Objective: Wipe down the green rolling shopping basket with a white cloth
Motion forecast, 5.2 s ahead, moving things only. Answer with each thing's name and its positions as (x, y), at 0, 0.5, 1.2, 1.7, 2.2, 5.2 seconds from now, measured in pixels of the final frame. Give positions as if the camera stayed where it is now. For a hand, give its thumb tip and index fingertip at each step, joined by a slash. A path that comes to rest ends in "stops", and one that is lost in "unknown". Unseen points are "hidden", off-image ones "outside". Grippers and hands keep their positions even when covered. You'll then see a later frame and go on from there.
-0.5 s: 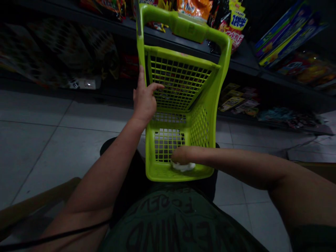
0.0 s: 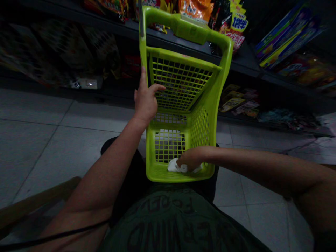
green rolling shopping basket: (182, 106) (182, 107) (181, 107) (179, 108) (178, 113) (173, 118)
white cloth: (180, 167) (188, 165) (168, 163) (180, 163) hidden hidden
left hand: (161, 92)/(166, 88) (157, 94)/(165, 88) (157, 93)/(164, 90) (154, 92)/(163, 84) (151, 94)/(162, 87) (151, 100)/(163, 90)
right hand: (189, 170)/(179, 170) (198, 169)/(191, 171) (172, 168)/(169, 167) (191, 164)/(189, 167) unknown

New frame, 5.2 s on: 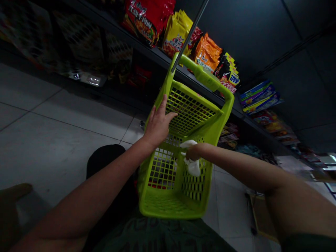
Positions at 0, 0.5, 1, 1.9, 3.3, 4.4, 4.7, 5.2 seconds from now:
green rolling shopping basket: (181, 141) (181, 142) (182, 141) (187, 141) (180, 154) (180, 150) (181, 150) (184, 151)
white cloth: hidden hidden hidden hidden hidden (195, 101) (194, 107) (203, 109)
left hand: (165, 121)/(177, 115) (166, 121)/(178, 115) (166, 122)/(179, 111) (168, 124)/(179, 110) (161, 126)/(174, 120) (162, 126)/(175, 120) (160, 127)/(174, 120) (168, 128)/(183, 119)

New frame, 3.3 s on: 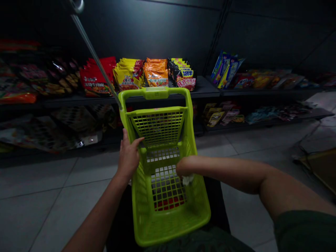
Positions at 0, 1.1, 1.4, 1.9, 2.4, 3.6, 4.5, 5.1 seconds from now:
green rolling shopping basket: (164, 162) (162, 159) (163, 159) (163, 158) (166, 157) (158, 151) (162, 144) (159, 142)
white cloth: hidden (153, 114) (156, 119) (164, 116) (174, 110) (181, 96) (179, 61) (166, 64)
left hand: (134, 150)/(143, 138) (135, 149)/(144, 138) (133, 151)/(143, 139) (139, 147)/(148, 134) (160, 141)/(157, 137) (66, 65)/(81, 64) (140, 114)/(137, 97) (142, 119)/(145, 106)

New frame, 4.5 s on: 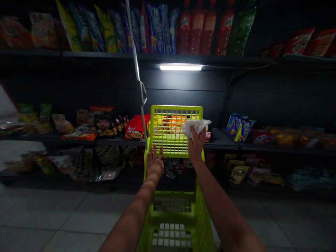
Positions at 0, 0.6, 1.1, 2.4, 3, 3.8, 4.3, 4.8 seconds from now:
green rolling shopping basket: (174, 200) (171, 195) (172, 199) (177, 197) (177, 195) (174, 193) (174, 189) (175, 193)
white cloth: (195, 127) (186, 125) (159, 140) (177, 148) (181, 132) (158, 141) (174, 111) (194, 133)
left hand: (160, 161)/(161, 147) (160, 166)/(165, 154) (161, 171)/(165, 159) (159, 164)/(155, 149) (162, 168)/(165, 156) stops
right hand: (193, 138)/(191, 128) (185, 132)/(182, 127) (156, 152)/(151, 151) (162, 160)/(156, 157) (173, 133)/(171, 129) (161, 144)/(158, 145) (178, 114)/(178, 111) (198, 136)/(198, 136)

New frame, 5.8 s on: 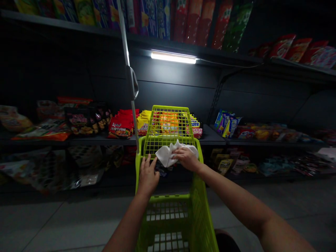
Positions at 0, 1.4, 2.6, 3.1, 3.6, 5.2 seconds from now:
green rolling shopping basket: (170, 197) (170, 197) (172, 202) (171, 200) (174, 202) (179, 226)
white cloth: (172, 154) (159, 129) (182, 137) (187, 149) (193, 139) (196, 151)
left hand: (154, 170)/(156, 157) (156, 170)/(158, 157) (156, 171)/(158, 157) (156, 170)/(158, 157) (160, 170)/(159, 155) (163, 246)/(176, 233)
right hand: (178, 156)/(172, 158) (153, 134)/(150, 133) (189, 136)/(182, 134) (190, 156)/(183, 155) (194, 133)/(193, 134) (194, 157)/(187, 154)

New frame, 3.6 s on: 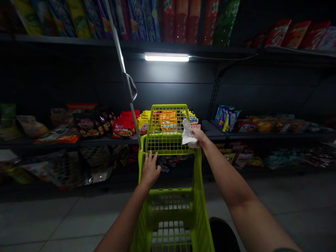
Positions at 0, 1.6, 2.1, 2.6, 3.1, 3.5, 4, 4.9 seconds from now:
green rolling shopping basket: (171, 193) (175, 212) (169, 204) (167, 205) (159, 208) (162, 206) (167, 203) (168, 200)
white cloth: (188, 135) (191, 146) (165, 153) (160, 176) (149, 183) (140, 155) (148, 155) (161, 155)
left hand: (158, 165)/(156, 152) (160, 228)/(171, 218) (158, 219)/(167, 207) (159, 216)/(155, 185) (151, 222)/(127, 190) (153, 221)/(129, 191) (157, 217)/(133, 188) (157, 213)/(140, 184)
right hand: (188, 129)/(188, 130) (190, 152)/(184, 149) (160, 163)/(155, 163) (158, 189)/(152, 184) (154, 189)/(148, 186) (141, 160)/(140, 156) unknown

